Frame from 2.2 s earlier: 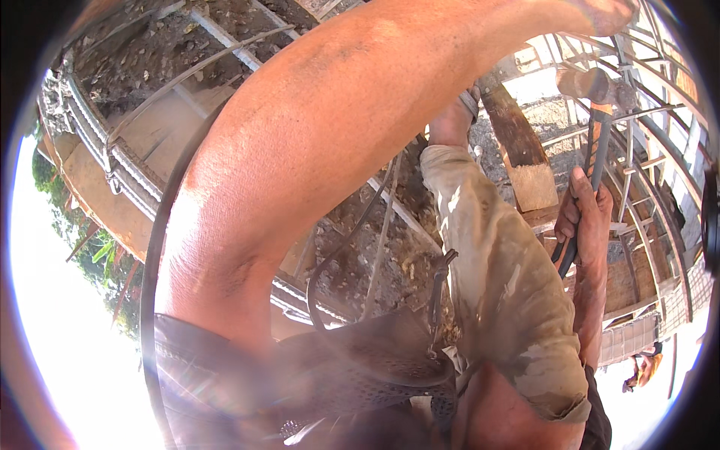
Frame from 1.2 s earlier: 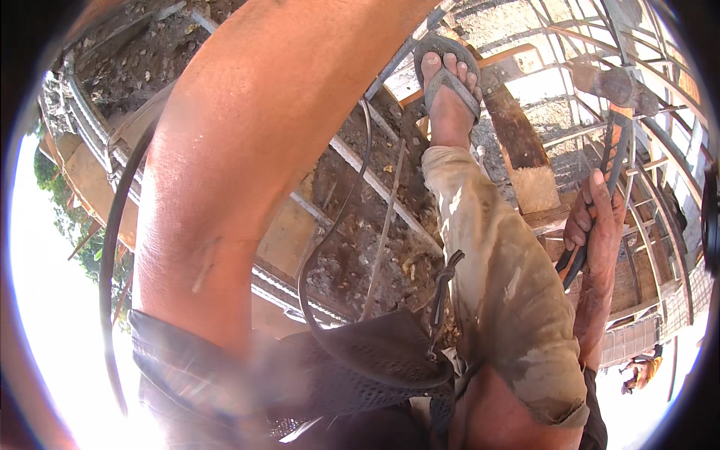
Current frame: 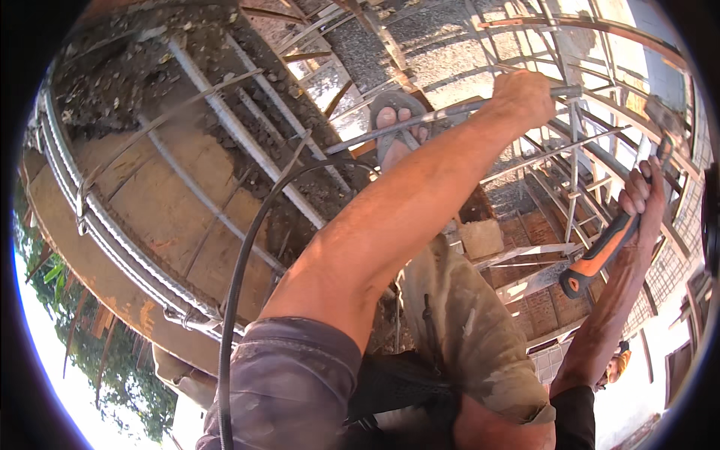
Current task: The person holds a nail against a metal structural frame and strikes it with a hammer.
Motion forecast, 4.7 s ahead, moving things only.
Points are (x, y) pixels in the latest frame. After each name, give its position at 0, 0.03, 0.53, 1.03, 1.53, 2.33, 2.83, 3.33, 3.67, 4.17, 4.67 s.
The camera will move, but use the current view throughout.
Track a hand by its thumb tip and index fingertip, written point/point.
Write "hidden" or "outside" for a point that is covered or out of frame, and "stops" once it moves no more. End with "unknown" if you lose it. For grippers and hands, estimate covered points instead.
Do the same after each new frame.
hammer with orange and black handle: (641, 193) (632, 189) (632, 181) (629, 184) (626, 174) (614, 170) (616, 164) (622, 179) (641, 193) (599, 181) (555, 229)
long steel chisel: (456, 110) (454, 109) (450, 115) (443, 114) (445, 114) (437, 112) (439, 113) (433, 112) (439, 110) (432, 114) hidden
left hand: (554, 106)/(540, 108) (548, 103)/(532, 106) (545, 105)/(536, 103) (535, 106)/(530, 104) (529, 103)/(526, 102) (528, 101)/(513, 100) (525, 105)/(520, 101) (482, 106)/(470, 104) (485, 109)/(472, 107) (480, 111)/(473, 110) (427, 11)/(417, 16)
right hand: (655, 171)/(648, 183) (642, 158)/(635, 173) (641, 159)/(636, 176) (630, 158)/(628, 174) (626, 149)/(624, 165) (620, 142)/(621, 157) (616, 141)/(616, 156) (622, 142)/(621, 157) (644, 159)/(643, 175) (597, 152)/(600, 169) (552, 205)/(553, 219)

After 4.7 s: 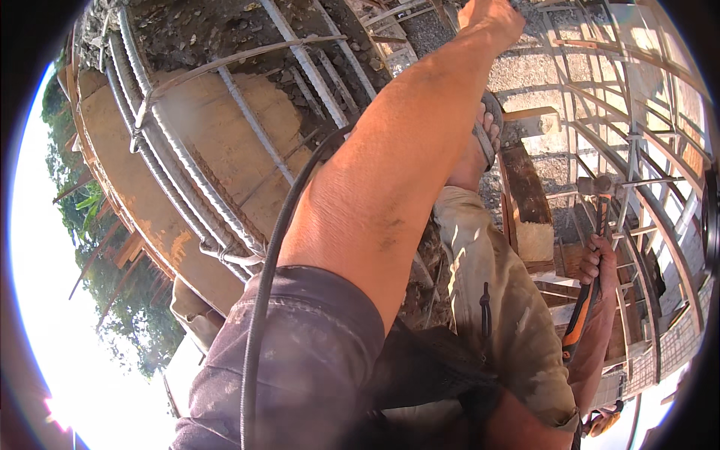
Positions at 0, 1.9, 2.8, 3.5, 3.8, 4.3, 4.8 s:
hammer with orange and black handle: (595, 256) (576, 430) outside outside outside outside outside
long steel chisel: hidden hidden (142, 336) (191, 289) (207, 292) (212, 287) (218, 282)
right hand: (597, 232)/(596, 246) (595, 432)/(584, 431) outside outside outside outside outside

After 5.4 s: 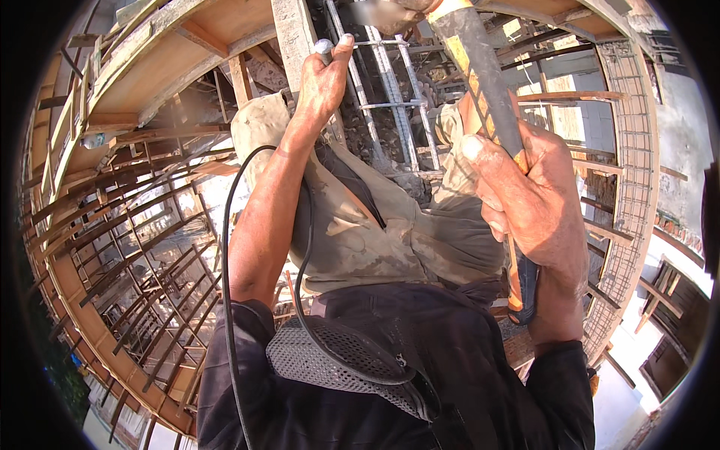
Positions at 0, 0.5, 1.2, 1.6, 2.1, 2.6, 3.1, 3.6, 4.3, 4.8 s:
hammer with orange and black handle: (493, 107) (433, 94) (456, 140) (564, 100) (541, 103) (520, 112) (441, 152) (483, 172) (475, 152) (444, 50)
long steel chisel: (326, 61) (351, 60) (376, 161) (344, 54) (341, 66) (347, 70) (365, 153) (317, 43) (314, 17) (356, 26)
left hand: (353, 42)/(339, 79) (373, 49)/(362, 75) (405, 150)/(381, 158) (368, 40)/(358, 67) (366, 60)/(356, 80) (371, 65)/(351, 88) (393, 142)/(374, 152) (316, 19)/(332, 41) outside/(335, 5) (378, 14)/(367, 44)
right hand: (476, 137)/(484, 166) (430, 119)/(450, 145) (441, 164)/(452, 180) (481, 98)/(483, 128) (446, 120)/(461, 146) (434, 105)/(446, 123) (436, 177)/(451, 188) (469, 189)/(480, 200) (457, 176)/(471, 187) (427, 68)/(443, 85)

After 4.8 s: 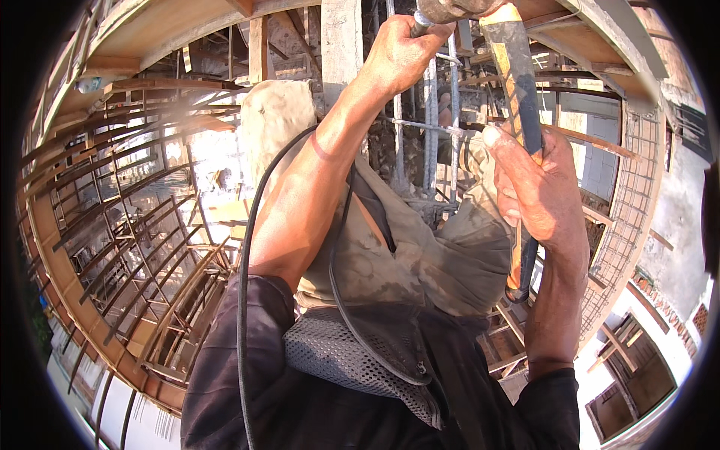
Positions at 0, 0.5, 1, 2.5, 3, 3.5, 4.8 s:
hammer with orange and black handle: (525, 118) (500, 124) (659, 186) (464, 129) (505, 174) (482, 172) (476, 189)
long steel chisel: (414, 32) (395, 43) (396, 34) (379, 46) (362, 20) (342, 13) (358, 5)
left hand: (444, 27)/(419, 55) (438, 40)/(416, 62) (430, 20)/(411, 55) (414, 32)/(410, 38) outside/(386, 21) (383, 1)/(376, 22) outside
right hand: (500, 131)/(510, 156) (490, 150)/(499, 177) (617, 140)/(605, 185) (445, 150)/(460, 174) (477, 201)/(485, 223) (463, 199)/(470, 216) (456, 211)/(465, 225)

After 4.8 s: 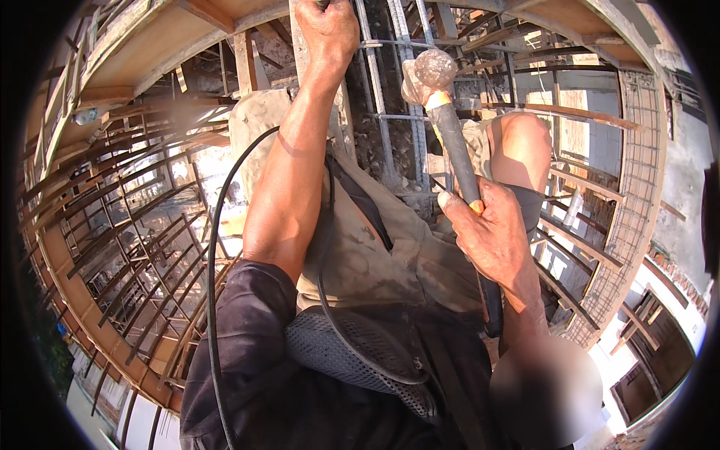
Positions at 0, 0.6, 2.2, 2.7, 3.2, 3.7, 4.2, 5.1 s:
hammer with orange and black handle: (464, 174) (459, 186) (424, 131) (498, 168) (429, 161) (597, 241) (566, 257) (473, 173)
long steel chisel: (323, 6) (346, 7) hidden (333, 33) (357, 29) (472, 31) (580, 183) (395, 67)
left hand: outside outside/(362, 14) (402, 47)/(385, 60) (353, 4)/(359, 33) (372, 22)/(372, 29) unknown
right hand: (444, 199)/(456, 213) (443, 215)/(459, 233) (412, 155)/(430, 172) (466, 197)/(462, 197) (423, 189)/(441, 192) (554, 271)/(562, 236) (539, 278)/(538, 258) (457, 193)/(469, 196)

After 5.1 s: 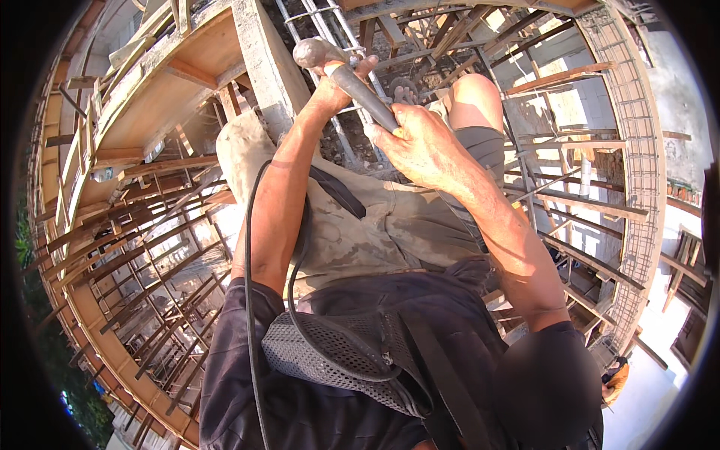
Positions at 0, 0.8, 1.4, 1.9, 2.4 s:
hammer with orange and black handle: (380, 115) (457, 59) (454, 122) (466, 112) (406, 81)
long steel chisel: (326, 74) (326, 72) (339, 104) (287, 70) (312, 49)
left hand: (370, 62)/(359, 68) (349, 62)/(342, 78) (365, 93)/(354, 106) (290, 36)/(303, 68) (329, 37)/(330, 44)
right hand: (369, 134)/(390, 138) (368, 70)/(399, 100) (442, 144)/(453, 159) (445, 134)/(454, 144) (392, 107)/(395, 114)

